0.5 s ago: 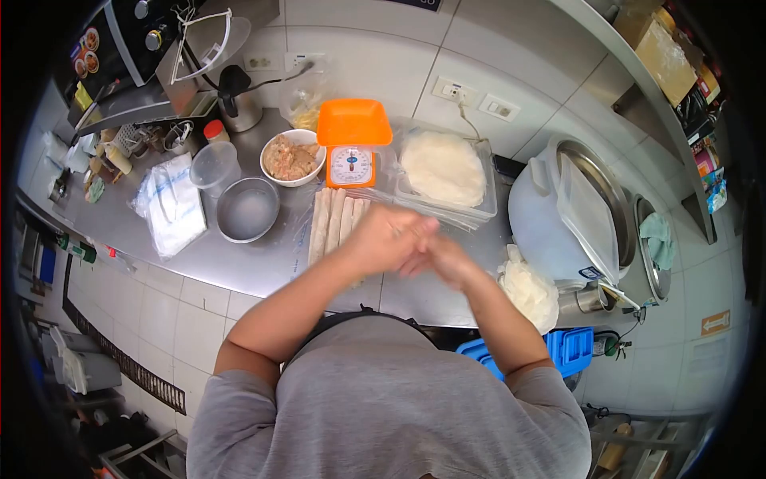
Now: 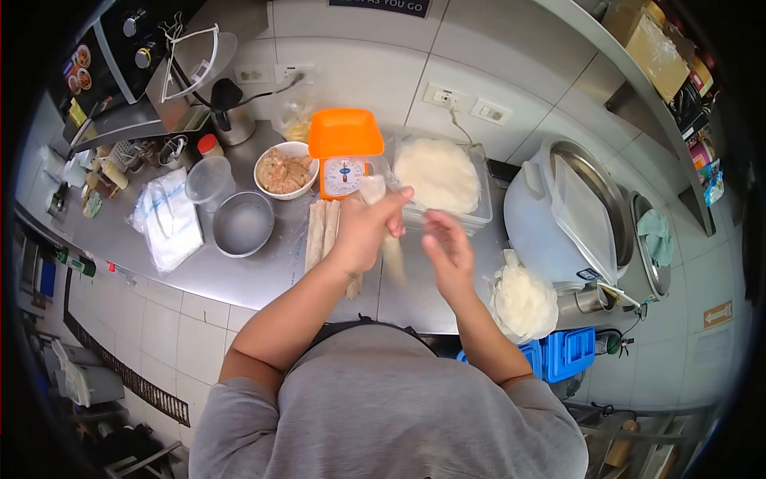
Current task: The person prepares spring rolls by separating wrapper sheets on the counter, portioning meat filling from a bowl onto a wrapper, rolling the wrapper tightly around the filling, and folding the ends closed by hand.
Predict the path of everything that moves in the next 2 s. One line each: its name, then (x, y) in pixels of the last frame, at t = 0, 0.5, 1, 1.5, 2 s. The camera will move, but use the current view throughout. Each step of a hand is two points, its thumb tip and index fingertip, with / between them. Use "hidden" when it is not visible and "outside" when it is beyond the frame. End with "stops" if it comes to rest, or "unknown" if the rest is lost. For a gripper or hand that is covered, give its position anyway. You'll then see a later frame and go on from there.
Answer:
rolled spring roll: (385, 232) (401, 236) (401, 246) (399, 257) (390, 252)
left hand: (404, 196)/(400, 206) (426, 238)/(415, 237) (428, 257)/(423, 256) (426, 267)/(425, 262) (422, 258)/(411, 263)
right hand: (417, 243)/(420, 217) (400, 256)/(406, 222) (403, 265)/(409, 244) (403, 289)/(400, 252) (411, 299)/(406, 246)

